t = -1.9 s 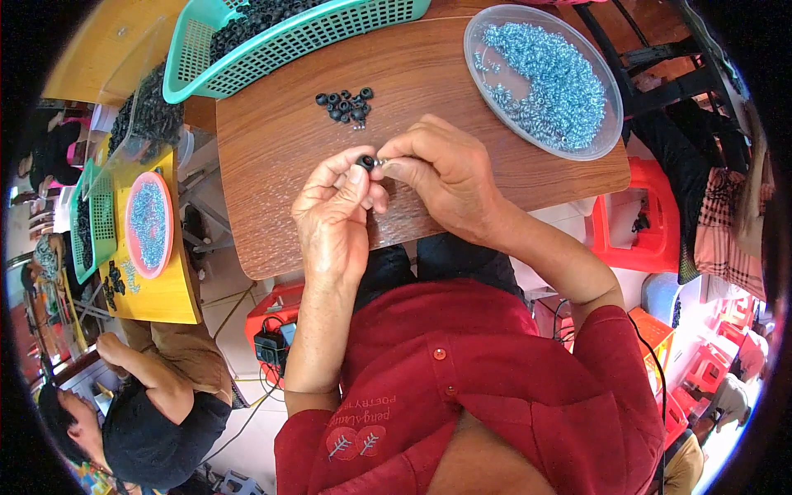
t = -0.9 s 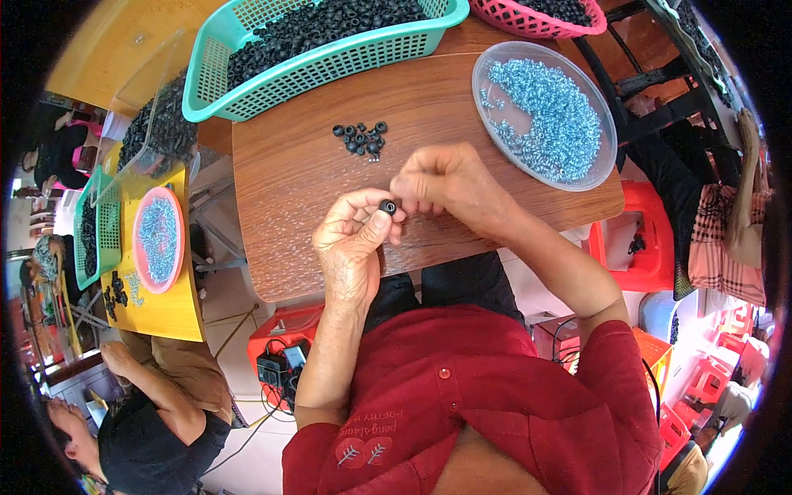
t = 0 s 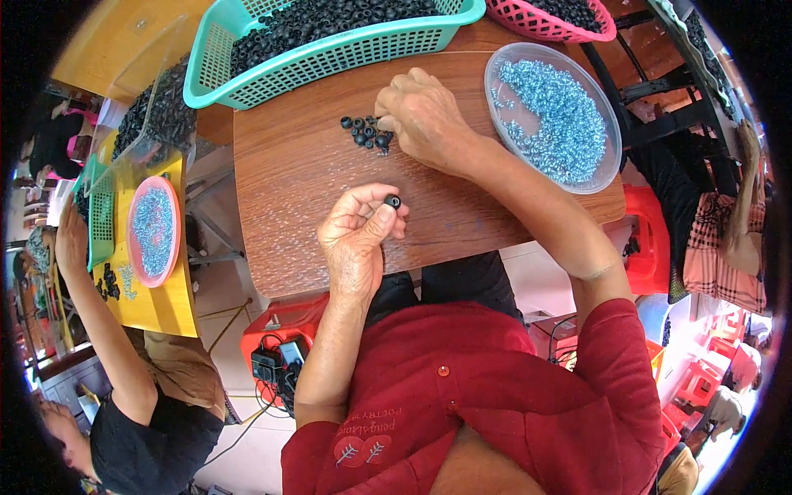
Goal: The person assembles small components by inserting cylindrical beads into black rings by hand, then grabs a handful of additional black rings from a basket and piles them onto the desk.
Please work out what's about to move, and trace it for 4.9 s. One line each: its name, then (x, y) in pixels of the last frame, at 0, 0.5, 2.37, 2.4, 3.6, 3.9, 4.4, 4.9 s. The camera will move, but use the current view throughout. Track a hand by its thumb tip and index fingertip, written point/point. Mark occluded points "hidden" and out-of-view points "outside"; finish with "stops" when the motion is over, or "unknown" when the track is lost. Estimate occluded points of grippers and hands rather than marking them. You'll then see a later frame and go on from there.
black ring: (392, 200) (396, 202) (413, 220) (413, 220) (440, 190) hidden hidden hidden
black ring: (346, 123) (346, 123) (346, 123) (346, 123) (346, 123) (346, 123) (325, 125) (391, 189)
left hand: (389, 207)/(387, 193) (395, 210)/(392, 191) (413, 226)/(406, 207) (413, 227)/(406, 208) (358, 179)/(352, 167) (329, 140)/(336, 113) (325, 132)/(323, 125) (385, 194)/(389, 176)
right hand: (385, 123)/(387, 114) (419, 207)/(420, 196) (427, 225)/(424, 212) (427, 227)/(424, 213) (443, 208)/(425, 195) (515, 36)/(503, 31) outside (430, 187)/(423, 171)

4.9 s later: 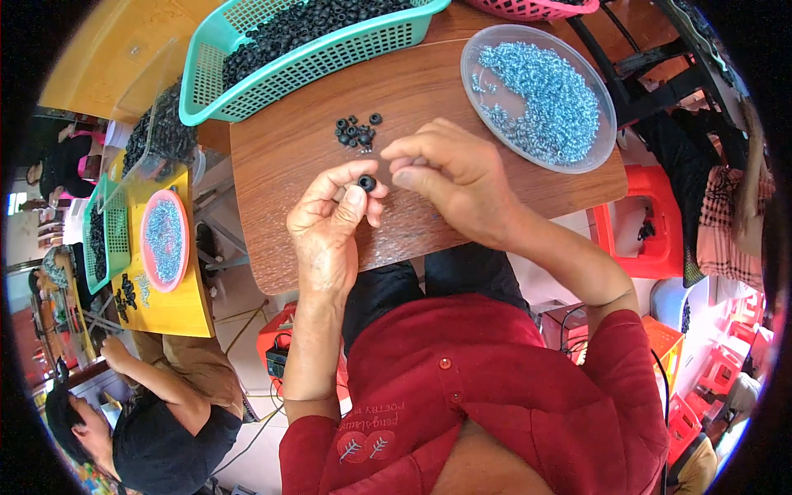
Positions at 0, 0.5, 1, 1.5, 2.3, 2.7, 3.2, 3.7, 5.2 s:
black ring: (366, 183) (386, 191) (374, 199) (361, 208) (371, 204) (386, 218) (384, 210) (381, 203) (361, 201)
left hand: (362, 189)/(369, 171) (377, 197)/(381, 180) (397, 211)/(404, 198) (361, 212)/(361, 201) (376, 214)/(370, 193) (389, 227)/(382, 209) (400, 219)/(396, 198) (378, 209)/(380, 194) (359, 209)/(361, 195)
right hand: (405, 178)/(397, 163) (404, 209)/(403, 195) (422, 223)/(411, 209) (381, 161)/(369, 152) (388, 204)/(385, 192) (395, 221)/(399, 210) (403, 210)/(416, 214) (392, 166)/(399, 164) (366, 122)/(372, 115)

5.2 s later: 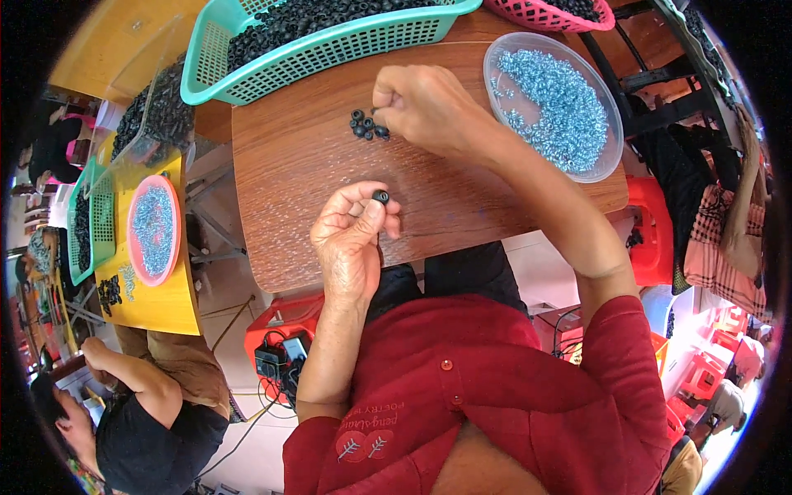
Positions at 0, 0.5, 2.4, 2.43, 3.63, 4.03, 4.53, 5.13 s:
black ring: (380, 197) (398, 186) (419, 204) (419, 204) (426, 211) (430, 216) (423, 202) hidden
small black plug: hidden (413, 193) (429, 204) (429, 204) hidden hidden hidden hidden
left hand: (376, 205)/(378, 190) (401, 193)/(391, 179) (418, 213)/(412, 194) (419, 213)/(413, 195) (423, 217)/(422, 203) (431, 223)/(431, 212) (415, 205)/(386, 175) (386, 122)/(389, 107)
right hand: (386, 114)/(393, 107) (420, 200)/(428, 190) (436, 211)/(436, 199) (437, 212)/(436, 201) (434, 209)/(429, 194) (432, 222)/(423, 210) (430, 215)/(410, 207) outside

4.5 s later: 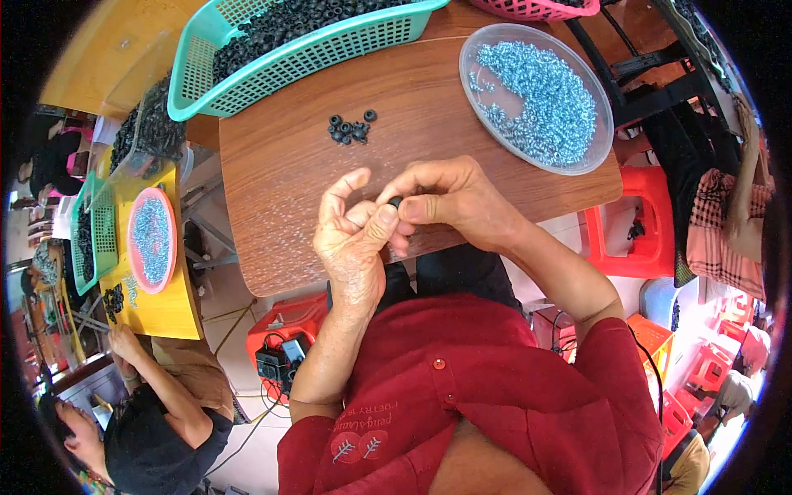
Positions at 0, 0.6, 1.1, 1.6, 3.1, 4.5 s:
black ring: hidden hidden hidden (406, 153) (417, 197) (408, 185)
left hand: (388, 206)/(361, 178) (360, 125)/(362, 110) (385, 116)/(387, 106) (393, 154)/(391, 140) (417, 204)/(413, 186) (405, 191)/(402, 174)
right hand: (402, 215)/(383, 208) outside outside (431, 168)/(422, 147) (488, 85)/(489, 78) (428, 198)/(423, 177)

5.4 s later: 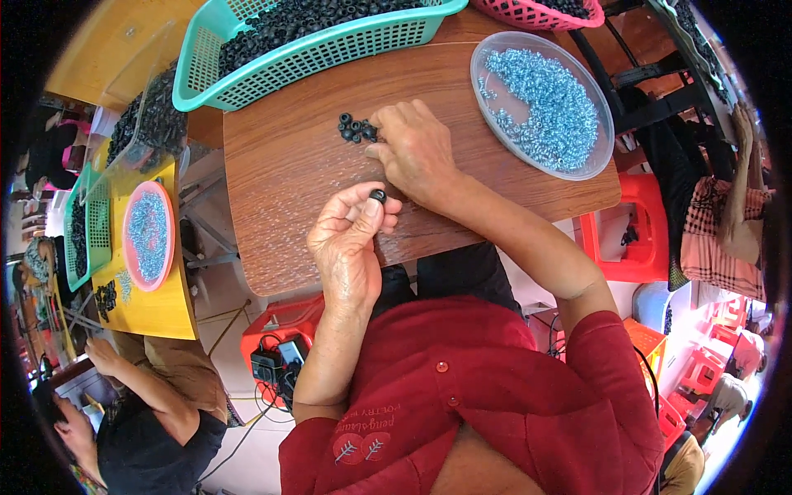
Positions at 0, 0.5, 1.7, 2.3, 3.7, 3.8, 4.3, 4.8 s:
black ring: (377, 196) (377, 196) hidden (384, 198) (413, 209) (413, 209) (434, 222) (422, 198)
right hand: (376, 144)/(381, 127) (375, 121)/(365, 113) (412, 126)/(411, 117) (430, 130)/(427, 125) (429, 212)/(429, 203) (429, 213)/(428, 203) (435, 229)/(429, 219) (429, 208)/(412, 194)

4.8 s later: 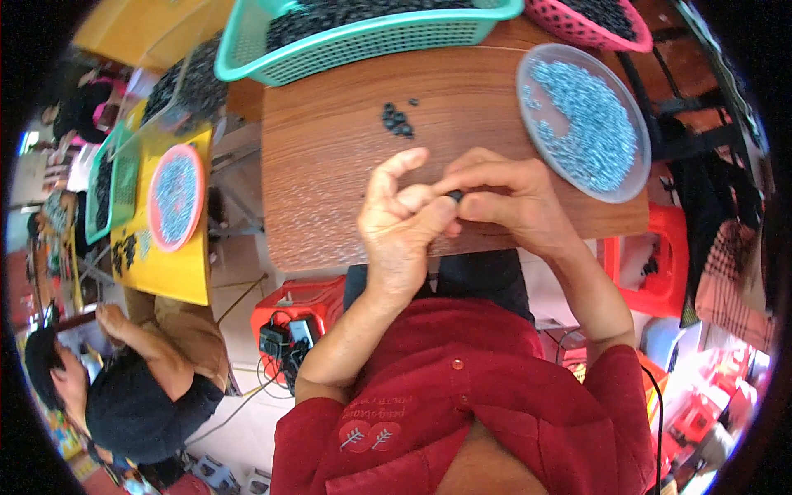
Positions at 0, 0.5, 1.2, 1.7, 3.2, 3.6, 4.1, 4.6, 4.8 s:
black ring: (454, 196) (482, 183) hidden hidden hidden hidden hidden hidden hidden
black ring: hidden hidden hidden hidden (450, 175) (455, 172) (447, 182) (446, 201) (452, 204)
left hand: (448, 199)/(415, 154) (430, 197)/(420, 176) (357, 119)/(357, 115) (381, 107)/(369, 99) (449, 157)/(460, 141) (451, 168)/(459, 156) (437, 168)/(459, 164) (432, 186)/(455, 187) (440, 190)/(459, 188)
right hand: (460, 207)/(445, 190) (488, 192)/(469, 178) outside (576, 15)/(573, 3) (558, 106)/(551, 99) (562, 111)/(554, 99) (550, 119)/(551, 114) (572, 125)/(568, 116) (566, 124)/(561, 118)

